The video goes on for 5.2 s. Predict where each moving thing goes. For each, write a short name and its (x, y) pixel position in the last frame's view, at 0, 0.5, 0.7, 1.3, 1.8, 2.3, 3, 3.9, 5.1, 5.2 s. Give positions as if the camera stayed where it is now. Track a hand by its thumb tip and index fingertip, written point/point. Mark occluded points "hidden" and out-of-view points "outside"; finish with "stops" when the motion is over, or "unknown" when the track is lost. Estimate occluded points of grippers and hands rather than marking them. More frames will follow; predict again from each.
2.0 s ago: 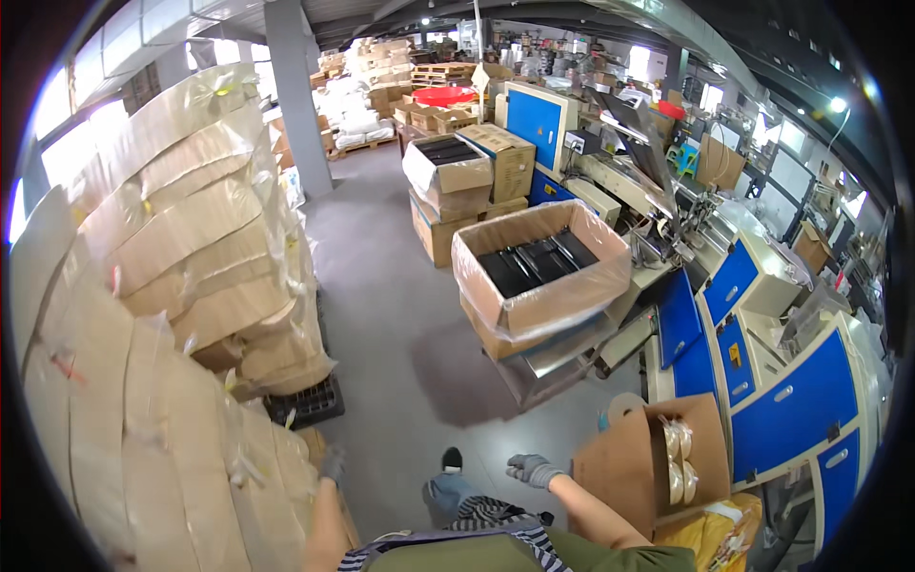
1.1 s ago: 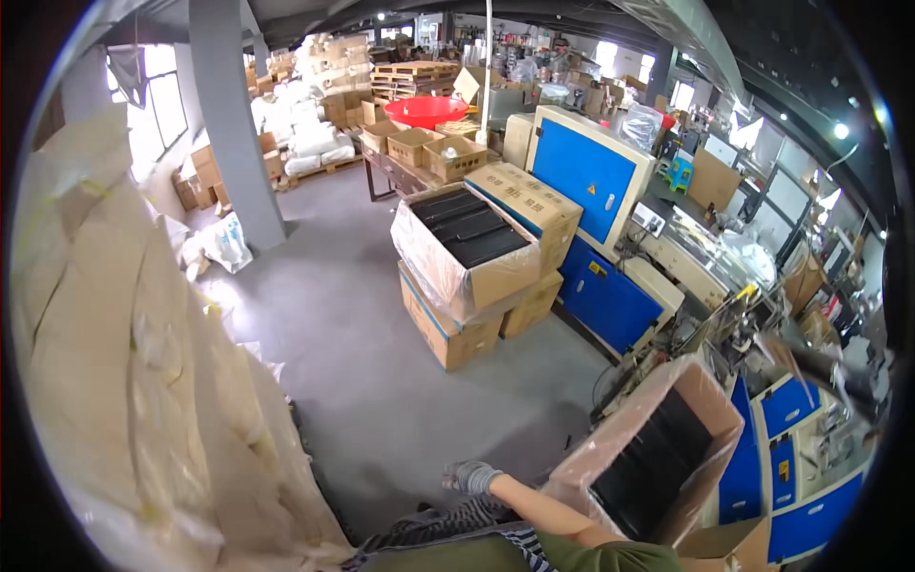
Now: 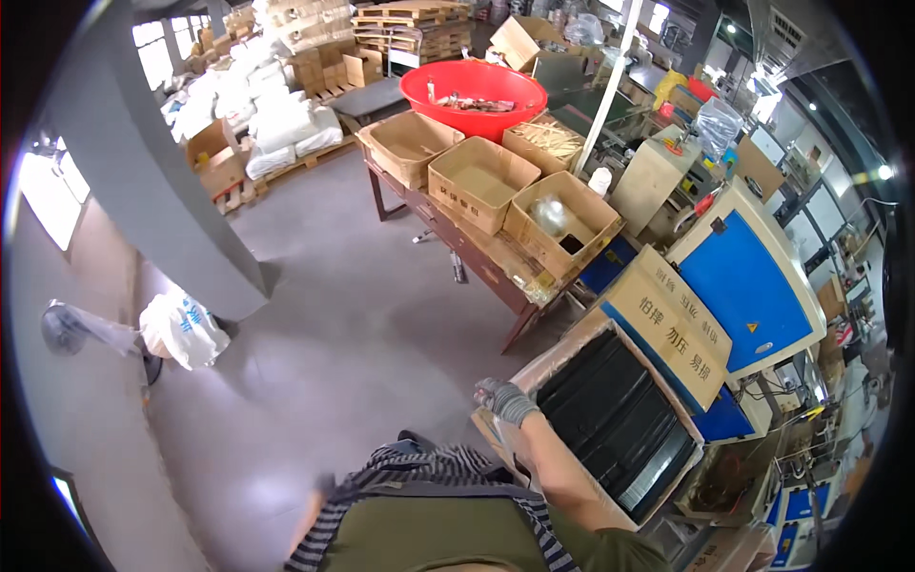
scissors with orange and yellow handles: hidden (654, 111) (654, 111) (649, 128) (667, 108) (441, 43) (343, 70) (398, 65) (458, 52) (460, 52)
clear printed chopstick packet: hidden hidden hidden hidden hidden hidden hidden (439, 124) (468, 92) (469, 91)
left hand: (324, 445)/(325, 451) (343, 280)/(349, 273) (358, 312)/(355, 313) (393, 255)/(389, 258) (393, 272)/(387, 281) (376, 216)/(378, 221) (342, 96)/(345, 100) (433, 103)/(444, 107) (469, 75)/(473, 74) (471, 75)/(474, 73)
right hand: (481, 392)/(481, 386) (615, 211)/(611, 212) (658, 182)/(655, 184) (656, 169)/(658, 171) (681, 156)/(683, 154) (488, 129)/(490, 127) (336, 96)/(337, 97) (383, 78)/(393, 95) (454, 74)/(448, 72) (455, 73)/(448, 70)

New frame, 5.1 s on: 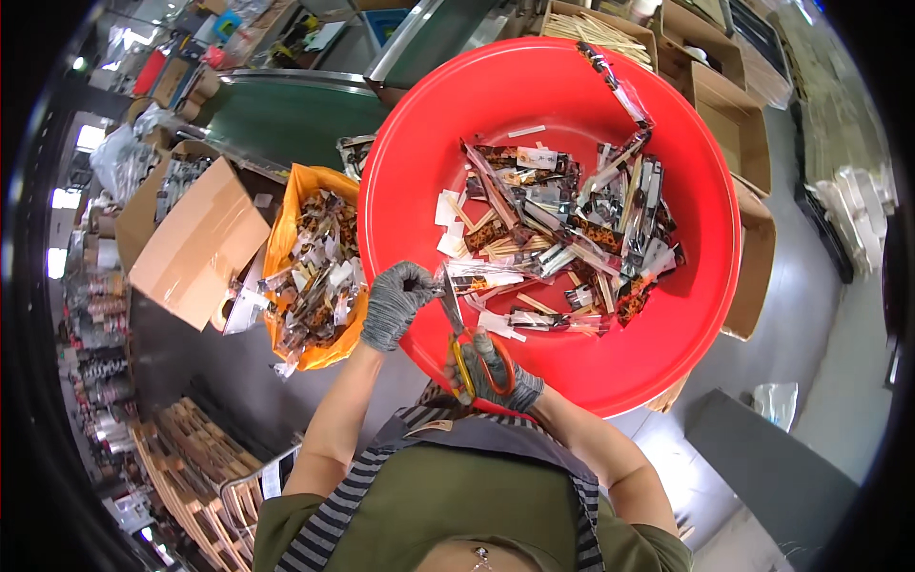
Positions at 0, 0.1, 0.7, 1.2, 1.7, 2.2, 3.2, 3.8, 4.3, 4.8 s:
scissors with orange and yellow handles: (465, 339) (461, 334) (510, 365) (582, 378) (582, 358) (436, 337) (435, 331) (462, 334) (589, 316) (558, 250)
clear printed chopstick packet: hidden hidden (576, 249) (607, 237) (590, 233) (422, 240) (443, 245) (420, 278) (454, 292) (464, 296)
left hand: (435, 292)/(428, 284) (433, 289)/(425, 282) (406, 250)/(409, 254) (593, 253)/(601, 231) (527, 198)/(516, 197) (390, 243)/(385, 252) (400, 268)/(408, 279) (364, 254)/(367, 261) (318, 272)/(305, 265) (447, 251)/(442, 245)
right hand: (482, 327)/(451, 360) (475, 329)/(452, 363) (533, 376)/(500, 391) (589, 398)/(556, 392) (580, 390)/(561, 369) (452, 324)/(420, 368) (419, 346)/(426, 347) (480, 332)/(456, 364) (600, 324)/(568, 334) (547, 257)/(560, 255)

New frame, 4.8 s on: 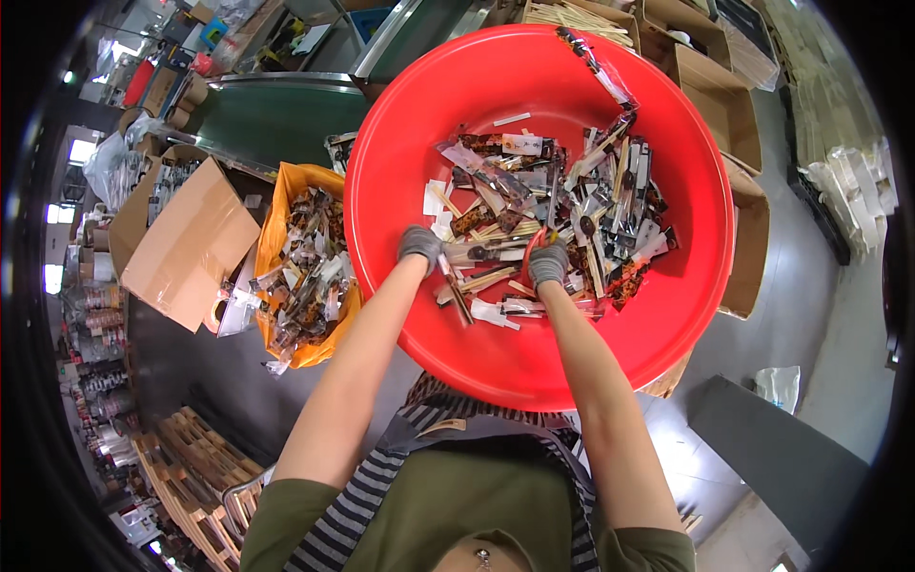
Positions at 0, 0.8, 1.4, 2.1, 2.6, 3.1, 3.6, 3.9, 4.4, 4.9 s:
scissors with orange and yellow handles: (548, 233) (447, 23) (600, 203) (499, 299) (422, 312) (537, 188) (469, 309) (399, 333) (393, 324) (558, 241)
clear printed chopstick packet: (453, 283) (375, 104) hidden hidden hidden hidden hidden hidden hidden hidden
clear printed chopstick packet: hidden hidden hidden (466, 210) (417, 232) (417, 259) (429, 244) (399, 244) (402, 260) (457, 285)
left hand: (435, 240)/(430, 235) (386, 105)/(377, 63) (284, 245)/(269, 230) (435, 198)/(433, 195) (368, 230)/(374, 226) (369, 278)/(359, 258) (407, 220)/(405, 224) (367, 245)/(366, 251) (331, 277)/(331, 282) (443, 241)/(433, 235)
right hand: (537, 241)/(550, 239) (469, 54)/(472, 19) (590, 217)/(602, 206) (500, 303)/(478, 316) (427, 309)/(403, 346) (478, 215)/(502, 198) (455, 342)/(452, 319) (418, 326)/(389, 366) (396, 325)/(397, 360) (540, 247)/(539, 254)

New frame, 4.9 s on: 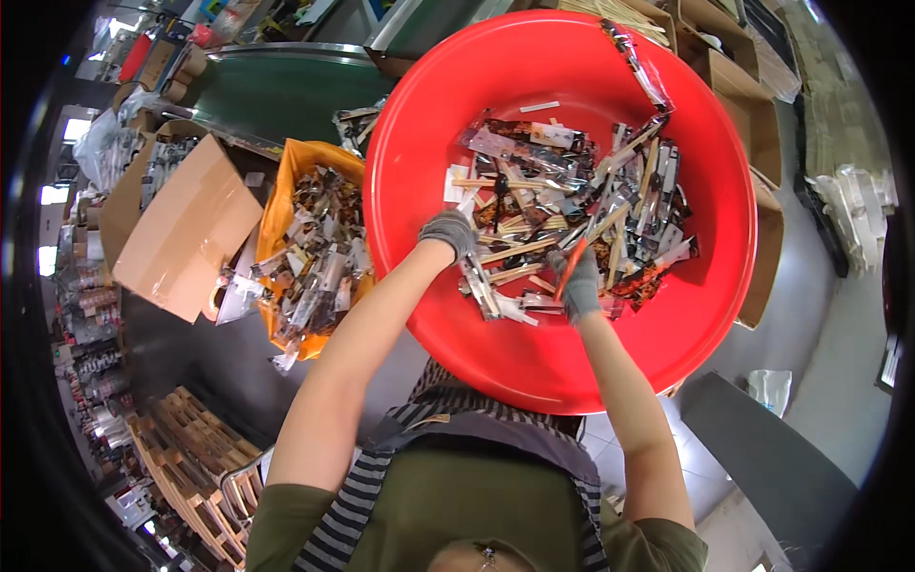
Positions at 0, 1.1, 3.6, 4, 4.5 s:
scissors with orange and yellow handles: (583, 243) (692, 142) (592, 161) (616, 193) (615, 210)
clear printed chopstick packet: (478, 279) (481, 110) hidden hidden hidden
strip of clear printed cutlery packets: hidden (627, 85) (562, 176) (550, 177) (554, 190)
left hand: (466, 233)/(454, 226) outside (378, 263)/(370, 245) (312, 217)/(308, 223) (365, 233)/(354, 210)
right hand: (566, 248)/(563, 254) (639, 169)/(671, 136) (590, 176)/(593, 169) (605, 208)/(607, 194) (593, 238)/(592, 212)

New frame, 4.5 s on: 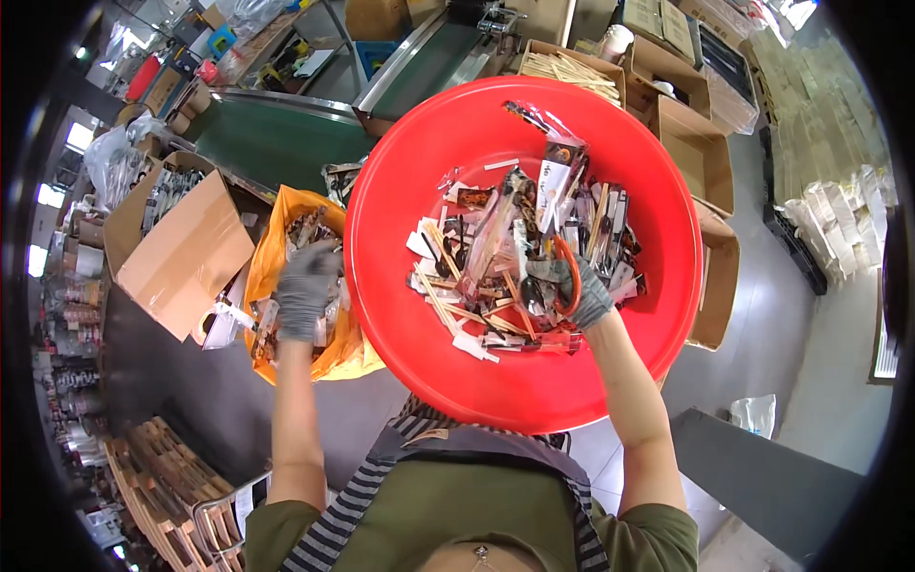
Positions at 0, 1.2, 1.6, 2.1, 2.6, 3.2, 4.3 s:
scissors with orange and yellow handles: (555, 243) (526, 279) (550, 270) (555, 254) (537, 264) (469, 355) (438, 333)
strip of clear printed cutlery packets: (500, 229) (499, 263) (532, 254) (552, 233) (523, 245) (471, 222) (459, 241)
left hand: (341, 266)/(333, 247) (478, 281)/(475, 270) (505, 305)/(507, 292) (481, 289)/(485, 283) (449, 274)/(449, 270) (418, 256)/(420, 256) (409, 280)/(408, 278)
right hand: (534, 268)/(536, 247) (508, 309)/(514, 295) (521, 292)/(530, 272) (519, 268)/(527, 264) (503, 281)/(514, 274) (484, 353)/(460, 385) (439, 330)/(431, 361)

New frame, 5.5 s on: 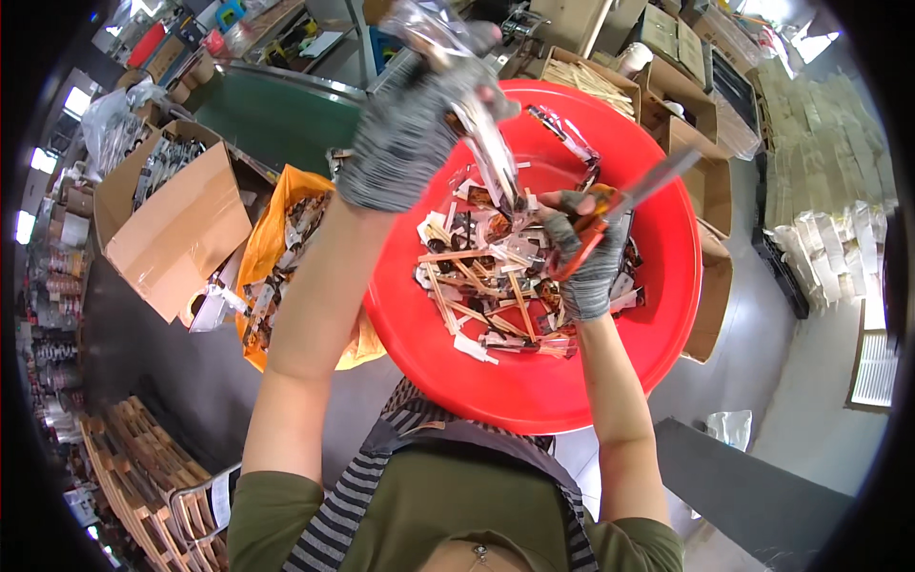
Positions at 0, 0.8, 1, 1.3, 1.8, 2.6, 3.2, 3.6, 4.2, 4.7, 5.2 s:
scissors with orange and yellow handles: (603, 214) (546, 253) (554, 260) (559, 264) (370, 254) (528, 252) (521, 233) (570, 252) (606, 292) (642, 337) (603, 309)
strip of clear printed cutlery packets: (479, 129) (479, 155) (480, 196) (474, 242) (357, 336) (528, 353) (409, 340) (311, 240) hidden hidden hidden
clear packet with black spoon and chopsticks: hidden hidden hidden hidden hidden hidden hidden (525, 241) (566, 256) (600, 293) (560, 275)
wooden chopstick: hidden hidden hidden hidden hidden hidden hidden hidden hidden (404, 242) (292, 282)
left hand: (470, 77)/(501, 64) (472, 92)/(498, 76) (485, 149)/(504, 140) (505, 225)/(504, 233) (331, 281)/(348, 273) (525, 337)/(537, 327) (403, 345)/(420, 317) (268, 270)/(273, 249) (446, 239)/(444, 238) (384, 215)/(388, 219) (438, 244)/(434, 243)
right hand: (550, 222)/(581, 208) (503, 271)/(530, 249) (515, 288)/(548, 251) (553, 282)/(568, 247) (377, 271)/(400, 235) (508, 285)/(515, 277) (528, 237)/(532, 234) (578, 251)/(571, 253) (578, 306)/(595, 295) (606, 346)/(627, 336) (565, 323)/(588, 311)

